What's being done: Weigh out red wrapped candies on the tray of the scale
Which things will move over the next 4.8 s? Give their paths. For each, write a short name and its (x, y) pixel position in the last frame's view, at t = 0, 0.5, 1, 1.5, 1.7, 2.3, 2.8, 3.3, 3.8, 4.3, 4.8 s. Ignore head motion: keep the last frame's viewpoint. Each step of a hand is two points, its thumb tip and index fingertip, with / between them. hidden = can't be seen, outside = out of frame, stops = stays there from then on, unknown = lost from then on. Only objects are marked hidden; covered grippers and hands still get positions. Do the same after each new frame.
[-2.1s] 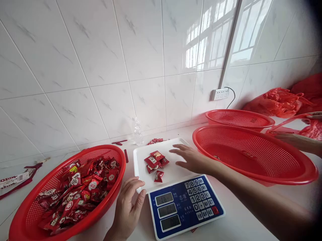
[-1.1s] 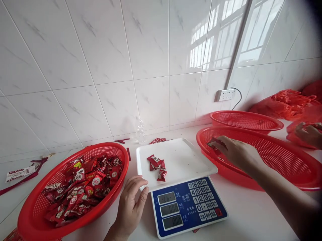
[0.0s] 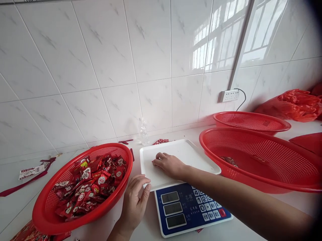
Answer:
handful of red wrapped candies: (158, 163) (200, 149) (235, 162) stops
left hand: (148, 184)/(151, 183) (148, 185)/(152, 182) (150, 185)/(151, 183) (149, 185)/(152, 183) (149, 185)/(152, 184) (147, 184)/(150, 184) (125, 170)/(128, 165) (125, 178)/(125, 171) (111, 177)/(109, 176) (118, 193)/(117, 186) (118, 190)/(115, 189)
right hand: (157, 166)/(154, 166) (193, 140)/(199, 149) (224, 136)/(228, 143) (221, 141)/(222, 140) (218, 141)/(218, 140) (175, 178)/(167, 173) (180, 186)/(173, 179) (180, 187)/(172, 181) (180, 190)/(173, 185) stops

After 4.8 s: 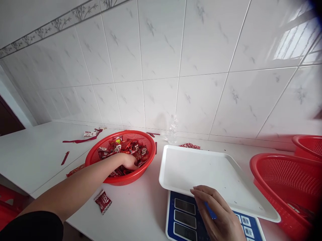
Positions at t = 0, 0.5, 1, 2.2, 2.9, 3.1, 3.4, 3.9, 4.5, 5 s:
dark red candy with white patterned ends: hidden hidden (158, 153) (194, 167) (218, 192) (222, 200) (214, 194) (215, 199) (195, 136) (196, 146)
left hand: (137, 170)/(135, 168) (138, 155)/(134, 157) (160, 143)/(162, 144) (191, 167)/(191, 170) (216, 182)/(211, 199) (224, 198)/(219, 208) (218, 199)/(218, 201) (211, 199)/(200, 209) (196, 138)/(192, 141) (156, 142)/(154, 144)
right hand: (197, 200)/(190, 193) (197, 200)/(190, 193) (202, 197)/(193, 191) (207, 190)/(198, 183) (230, 197)/(221, 194) (225, 198)/(219, 213) (221, 199)/(214, 200) (231, 199)/(224, 205) (237, 190)/(223, 184) (228, 197)/(217, 191)

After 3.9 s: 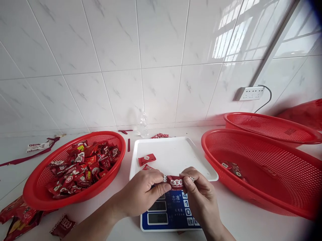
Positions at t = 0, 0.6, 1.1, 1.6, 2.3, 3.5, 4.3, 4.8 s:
dark red candy with white patterned ends: (176, 182) (160, 128) (162, 137) stops
left hand: (172, 184)/(164, 197) (161, 129)/(158, 133) (124, 141)/(123, 143) unknown
right hand: (186, 178)/(182, 185) (190, 169)/(181, 166) (184, 177)/(177, 175) (174, 184)/(169, 182) (173, 185)/(168, 181) (168, 187)/(165, 183) stops

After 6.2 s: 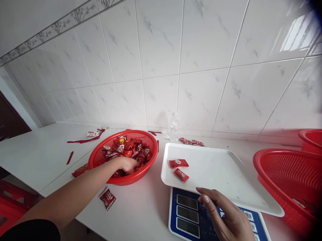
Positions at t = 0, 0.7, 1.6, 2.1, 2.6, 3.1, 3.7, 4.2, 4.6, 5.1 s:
red candy with round white logo: hidden hidden (137, 150) (159, 152) (196, 171) stops
left hand: (138, 175)/(137, 173) (142, 153)/(139, 151) (139, 152)/(141, 148) (159, 152)/(163, 143) (182, 155)/(185, 152) (184, 163)/(184, 160) unknown
right hand: (203, 199)/(196, 192) (203, 198)/(195, 194) (202, 198)/(195, 193) (204, 196)/(196, 192) (205, 194)/(196, 191) (202, 192)/(195, 188) (200, 193)/(194, 190) (201, 200)/(192, 194) (195, 201)/(189, 195) (196, 200)/(190, 193)

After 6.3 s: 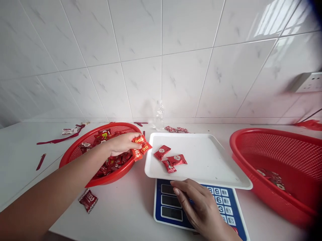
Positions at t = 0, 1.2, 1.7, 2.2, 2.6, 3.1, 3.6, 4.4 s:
orange-red candy with yellow lettering: (141, 147) (170, 156) stops
red candy with white lettering and patterned edges: hidden hidden hidden (128, 156) (129, 150) (134, 142) (159, 154) (180, 184)
left hand: (144, 147)/(147, 141) (122, 154)/(122, 155) (129, 156)/(129, 151) (134, 156)/(128, 144) (131, 155)/(128, 141) (135, 145)/(137, 139) (157, 158)/(160, 147) (175, 176)/(174, 186)
right hand: (178, 189)/(170, 186) (177, 193)/(169, 188) (176, 192)/(169, 187) (176, 192)/(169, 187) (176, 192)/(169, 187) (178, 191)/(170, 187) (180, 189)/(172, 185) (189, 191)/(185, 202)

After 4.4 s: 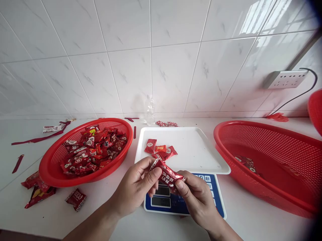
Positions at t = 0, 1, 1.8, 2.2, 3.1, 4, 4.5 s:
orange-red candy with yellow lettering: (160, 149) (160, 149) (169, 148) stops
red candy with white lettering and patterned edges: (167, 174) (157, 158) stops
dark red wrapped candy: hidden hidden hidden hidden (112, 154) (117, 138) (155, 144)
left hand: (162, 167)/(162, 177) (146, 151)/(153, 144) (175, 155)/(172, 147) (120, 151)/(118, 152) (114, 160)/(114, 157) (121, 137)/(121, 133) (161, 143)/(161, 137)
right hand: (175, 180)/(172, 191) (176, 174)/(172, 164) (174, 176)/(171, 165) (173, 179)/(169, 168) (170, 180)/(166, 168) (170, 181)/(163, 174) (171, 178)/(162, 171)

